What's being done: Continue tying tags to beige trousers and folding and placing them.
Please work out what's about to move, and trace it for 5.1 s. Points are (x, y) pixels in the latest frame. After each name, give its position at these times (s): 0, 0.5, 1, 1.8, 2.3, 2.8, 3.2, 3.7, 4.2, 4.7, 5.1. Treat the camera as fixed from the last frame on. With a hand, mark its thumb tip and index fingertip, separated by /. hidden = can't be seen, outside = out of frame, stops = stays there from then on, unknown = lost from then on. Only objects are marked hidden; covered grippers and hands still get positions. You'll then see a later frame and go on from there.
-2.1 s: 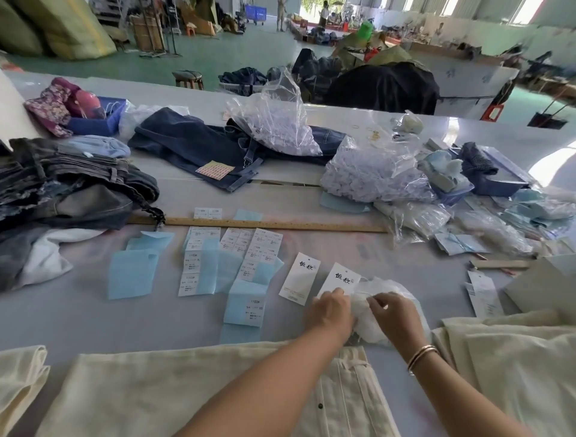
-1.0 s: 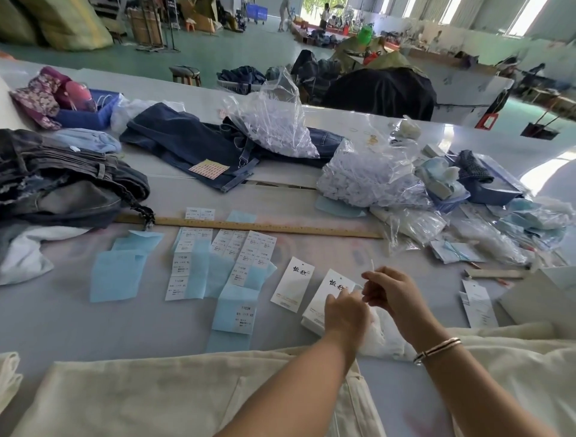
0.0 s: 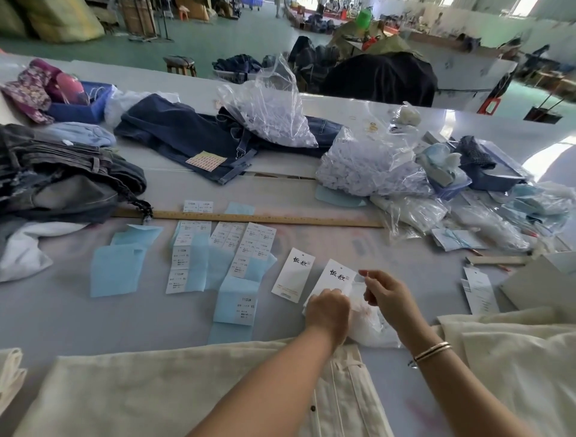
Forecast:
white hang tag: hidden (321, 333) (291, 320) hidden hidden hidden (308, 326) (228, 366) (213, 393) (178, 427) outside
plastic bag of tag strings: (373, 320) (390, 312) (387, 314) (381, 312) (375, 318) (384, 317) stops
thin white tag string: (362, 284) (342, 306) (328, 312) (349, 300) (362, 293) (377, 267) (318, 287) (239, 358) (225, 361) (236, 357) (218, 360)
left hand: (344, 306)/(341, 303) (341, 307)/(331, 301) (307, 313)/(303, 313) (328, 305)/(330, 302) (360, 304)/(348, 294) (356, 308)/(346, 299) (299, 288)/(322, 295) (233, 324)/(245, 346) (229, 365)/(230, 367) (199, 388)/(203, 344) (202, 369)/(202, 371)
right hand: (367, 278)/(357, 272) (347, 311)/(343, 302) (351, 308)/(349, 300) (362, 323)/(358, 318) (363, 297)/(365, 299) (386, 250)/(382, 254) (319, 285)/(314, 294) (257, 351)/(244, 350) (228, 341)/(219, 350) (221, 359)/(206, 354) (216, 372)/(210, 374)

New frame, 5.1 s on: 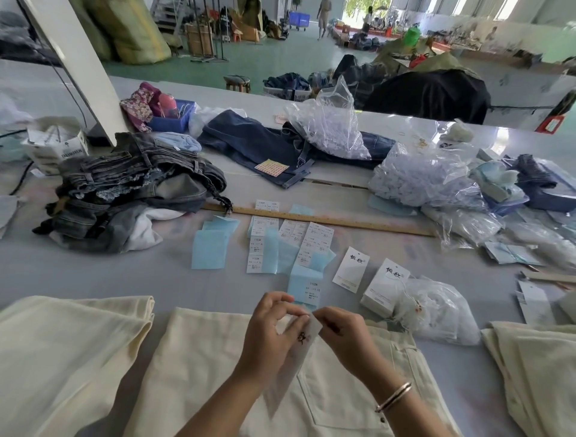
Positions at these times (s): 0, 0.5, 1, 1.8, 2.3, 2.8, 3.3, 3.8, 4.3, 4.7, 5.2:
beige trousers: (288, 396) (288, 396) (288, 396) (292, 365) (290, 375) (295, 385) stops
white hang tag: (292, 360) (316, 373) (370, 390) (389, 401) (382, 403) (429, 413) (447, 398) (435, 412) (439, 414) (407, 409) (403, 374)
thin white tag string: (312, 314) (331, 342) (402, 351) (407, 351) (396, 347) (408, 349) (427, 346) (424, 344) (421, 343) (415, 344) (417, 347)
left hand: (303, 317)/(306, 317) (313, 324)/(312, 332) (390, 345)/(396, 350) (418, 348)/(406, 343) (393, 341)/(396, 338) (396, 322)/(399, 328) (423, 348)/(422, 345) (416, 348)/(419, 341) (417, 343)/(424, 343) (417, 341)/(425, 342) (415, 341)/(420, 341)
right hand: (311, 323)/(307, 324) (354, 337)/(342, 323) (408, 368)/(415, 379) (403, 354)/(404, 367) (395, 348)/(391, 353) (439, 364)/(435, 358) (444, 343)/(434, 339) (439, 340)/(427, 332) (425, 335)/(408, 332) (419, 335)/(402, 330) (419, 336)/(408, 331)

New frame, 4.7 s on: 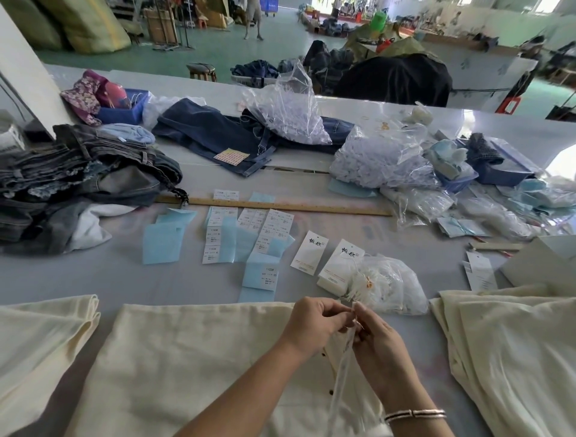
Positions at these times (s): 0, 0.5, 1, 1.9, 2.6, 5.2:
beige trousers: (234, 369) (234, 369) (234, 369) (234, 369) (236, 377) (450, 340)
white hang tag: (342, 378) (340, 346) (335, 352) (329, 367) (334, 338) hidden
left hand: (355, 314)/(360, 314) (353, 314)/(357, 313) (353, 313)/(357, 312) (366, 314)/(354, 315) (172, 355)/(166, 340) unknown
right hand: (354, 307)/(341, 305) (354, 309)/(346, 305) (352, 310)/(345, 307) (357, 315)/(352, 314) (400, 326)/(398, 316) unknown

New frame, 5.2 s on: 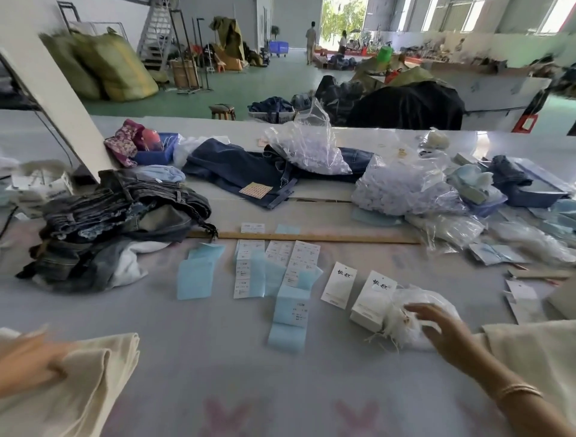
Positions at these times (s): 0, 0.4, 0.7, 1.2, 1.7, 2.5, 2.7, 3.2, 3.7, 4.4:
beige trousers: hidden hidden hidden hidden (271, 392) (256, 433) outside outside outside outside

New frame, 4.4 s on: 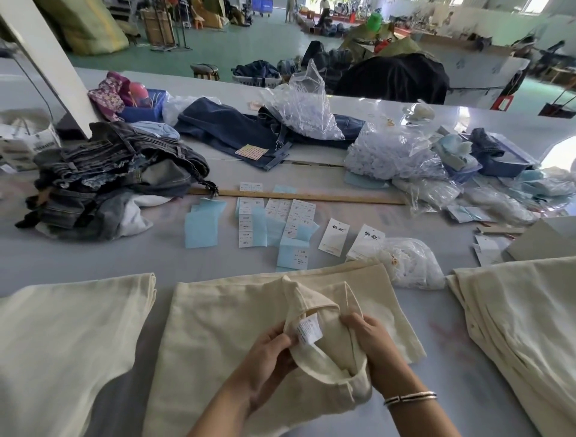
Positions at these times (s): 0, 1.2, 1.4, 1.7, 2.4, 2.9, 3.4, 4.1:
beige trousers: (275, 347) (271, 350) (270, 349) (272, 347) (283, 331) (280, 317) stops
white hang tag: (334, 237) (334, 237) (334, 237) (334, 237) (334, 237) (334, 232) (336, 244) (289, 261)
left hand: (302, 343)/(319, 325) (304, 333)/(324, 332) (305, 336)/(325, 335) (343, 341)/(360, 327) (319, 361)/(306, 303) (309, 307)/(298, 278) (305, 320)/(310, 306) (279, 251)/(281, 258)
right hand: (339, 319)/(333, 328) (334, 308)/(329, 309) (336, 305)/(332, 310) (364, 309)/(357, 308) (377, 289)/(383, 294) (320, 251)/(324, 243) (332, 253)/(329, 258) (300, 236)/(296, 232)

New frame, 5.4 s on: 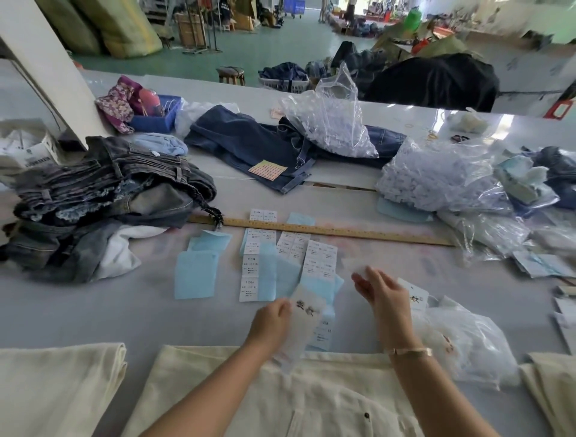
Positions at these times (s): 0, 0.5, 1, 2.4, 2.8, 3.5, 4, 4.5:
white hang tag: (299, 326) (301, 379) (317, 392) (342, 424) (416, 423) (454, 377) (393, 375) outside
plastic bag of tag strings: (464, 342) (464, 342) (464, 342) (464, 342) (464, 342) (482, 348) (486, 374) (486, 374)
thin white tag string: hidden hidden hidden hidden hidden (483, 320) (448, 308) (382, 383)
small white size sticker: (356, 267) (300, 376) (316, 389) (339, 420) hidden hidden (390, 377) outside
left hand: (289, 302)/(292, 318) (281, 354)/(300, 357) (311, 381)/(323, 377) (329, 409)/(340, 405) (415, 398)/(405, 400) (442, 359)/(438, 352) (406, 345)/(389, 324) (349, 427)/(364, 427)
right hand: (365, 269)/(358, 268) (298, 407)/(295, 384) outside/(312, 408) (474, 330)/(475, 338) (470, 322)/(469, 337) (493, 294)/(501, 308) (450, 295)/(446, 306) (386, 363)/(398, 384)

